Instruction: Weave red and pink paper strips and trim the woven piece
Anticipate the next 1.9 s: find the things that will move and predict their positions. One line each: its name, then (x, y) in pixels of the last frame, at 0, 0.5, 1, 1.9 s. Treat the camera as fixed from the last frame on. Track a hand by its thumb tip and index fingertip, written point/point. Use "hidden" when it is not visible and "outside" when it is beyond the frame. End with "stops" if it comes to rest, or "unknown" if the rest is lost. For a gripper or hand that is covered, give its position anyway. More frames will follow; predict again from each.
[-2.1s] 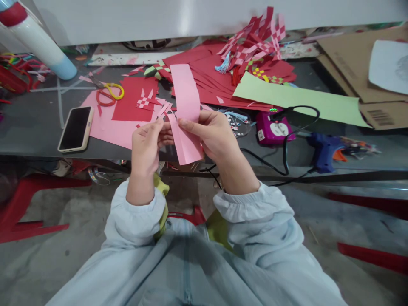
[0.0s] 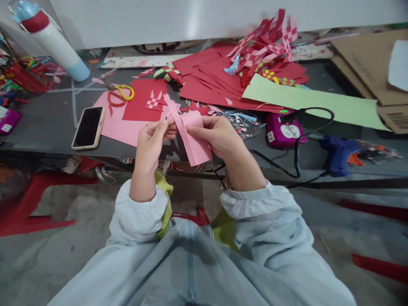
long pink paper strip: (193, 124) (190, 120) (190, 114) (190, 105)
left hand: (171, 118)/(176, 122) (186, 131)/(180, 133) (184, 126)/(179, 130) (181, 126)/(177, 127)
right hand: (184, 131)/(187, 131) (179, 129)/(182, 130) (178, 125)/(184, 128) (179, 125)/(183, 128)

